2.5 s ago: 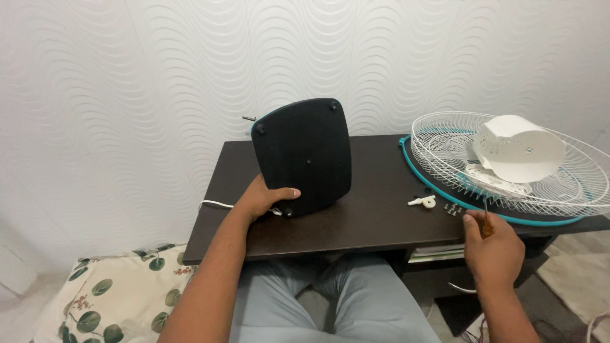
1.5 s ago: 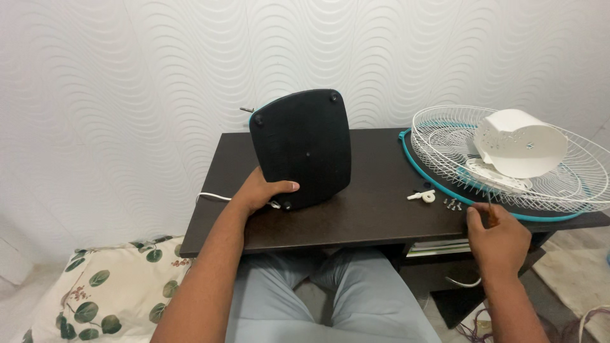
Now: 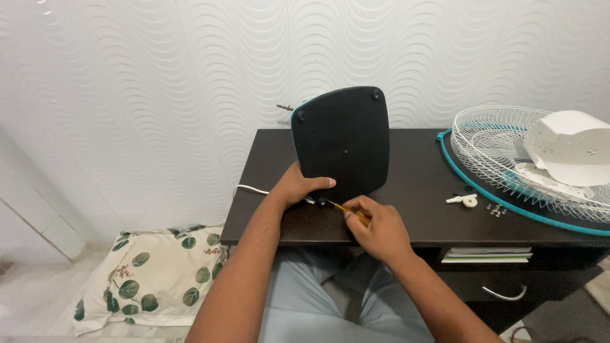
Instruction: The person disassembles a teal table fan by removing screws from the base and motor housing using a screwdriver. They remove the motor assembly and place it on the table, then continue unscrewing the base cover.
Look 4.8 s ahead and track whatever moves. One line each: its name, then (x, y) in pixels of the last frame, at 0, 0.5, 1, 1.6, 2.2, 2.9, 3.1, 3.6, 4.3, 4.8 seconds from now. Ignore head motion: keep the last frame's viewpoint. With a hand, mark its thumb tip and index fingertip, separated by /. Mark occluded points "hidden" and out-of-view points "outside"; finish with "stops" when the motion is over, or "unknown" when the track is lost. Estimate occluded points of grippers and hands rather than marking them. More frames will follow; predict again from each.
yellow-handled screwdriver: (355, 213) (351, 216) (341, 215) (337, 215) (336, 214) (335, 214) (336, 213) (334, 213) (334, 213) (330, 211)
right hand: (347, 213)/(347, 205) (347, 218)/(346, 207) (347, 217)/(343, 215) (343, 214)/(337, 220) (343, 214)/(339, 216) (344, 214)/(343, 219) (342, 214)/(341, 218) (343, 215)/(343, 220) (341, 216)/(341, 221) (331, 219)/(329, 209)

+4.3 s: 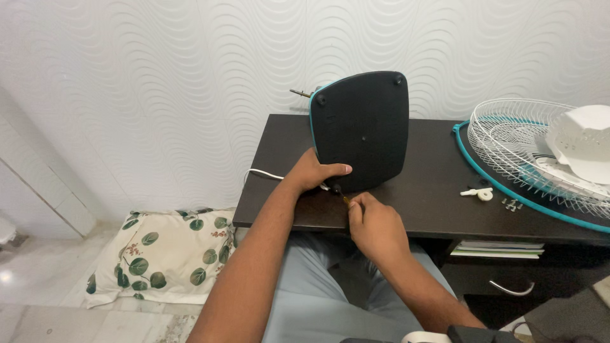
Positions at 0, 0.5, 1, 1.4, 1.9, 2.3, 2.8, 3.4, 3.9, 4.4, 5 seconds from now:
right hand: (356, 205)/(355, 210) (346, 207)/(343, 197) (354, 203)/(358, 196) (361, 204)/(342, 208) (354, 203)/(340, 204) (344, 205)/(349, 213) (341, 202)/(351, 211) (349, 203)/(347, 197) (357, 205)/(359, 202) (354, 207)/(358, 203) (351, 208)/(357, 201)

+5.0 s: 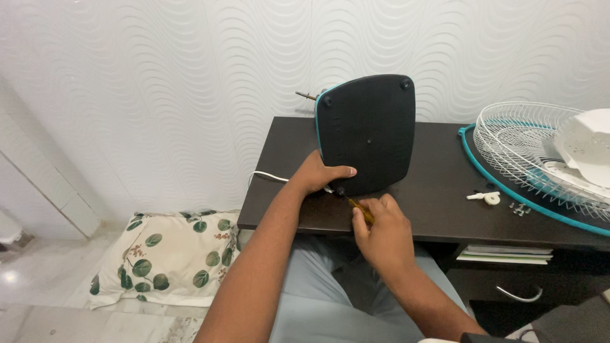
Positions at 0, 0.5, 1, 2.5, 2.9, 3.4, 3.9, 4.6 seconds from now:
right hand: (357, 210)/(363, 204) (352, 205)/(362, 207) (346, 208)/(361, 209) (349, 217)/(354, 210) (346, 210)/(358, 210) (344, 214)/(356, 199) (346, 219)/(350, 209) (349, 215)/(359, 205)

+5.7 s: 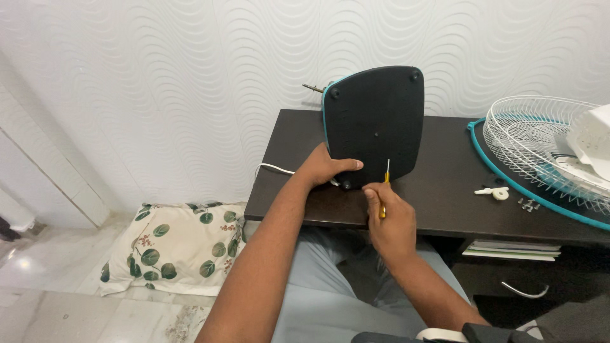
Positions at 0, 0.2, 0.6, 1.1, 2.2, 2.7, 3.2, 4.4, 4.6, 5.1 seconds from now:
teal table fan body with black base: (374, 127) (373, 125) (375, 127) (373, 125) (375, 126) (375, 125) (375, 126) (374, 126) (368, 125) (347, 120)
yellow-handled screwdriver: (386, 186) (378, 174) (374, 168) (376, 166) (382, 167) (373, 171) (375, 169) (379, 167) stops
left hand: (360, 167)/(352, 151) (359, 165)/(353, 152) (360, 166)/(354, 155) (359, 165)/(354, 153) (360, 165)/(354, 152) (359, 165)/(353, 152) (360, 166)/(353, 153) (359, 164)/(352, 151) (353, 148)/(343, 130) (329, 134)/(316, 126)
right hand: (366, 191)/(368, 190) (346, 188)/(359, 182) (341, 187)/(358, 191) (348, 188)/(357, 183) (354, 188)/(355, 178) (350, 192)/(352, 186) (342, 187)/(358, 191) (352, 187)/(359, 186) stops

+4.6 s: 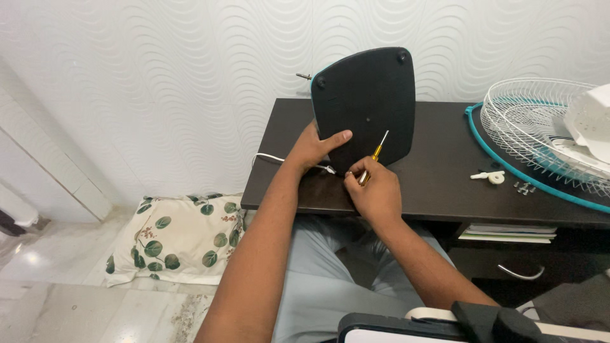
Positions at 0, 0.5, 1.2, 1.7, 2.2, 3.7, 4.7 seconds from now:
teal table fan body with black base: (364, 112) (343, 108) (353, 109) (346, 108) stops
left hand: (349, 136)/(339, 119) (324, 122)/(312, 115) (346, 151)/(319, 131) (334, 158)/(310, 153) (328, 173)/(325, 166) (338, 176)/(337, 170) (337, 175)/(338, 168)

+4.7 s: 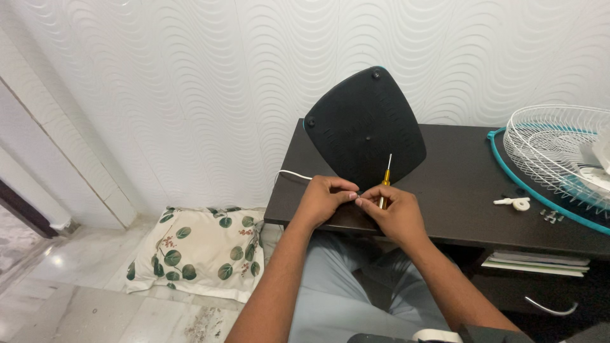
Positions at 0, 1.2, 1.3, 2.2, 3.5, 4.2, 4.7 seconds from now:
left hand: (355, 195)/(356, 188) (357, 194)/(362, 190) (358, 194)/(362, 191) (357, 204)/(360, 204) stops

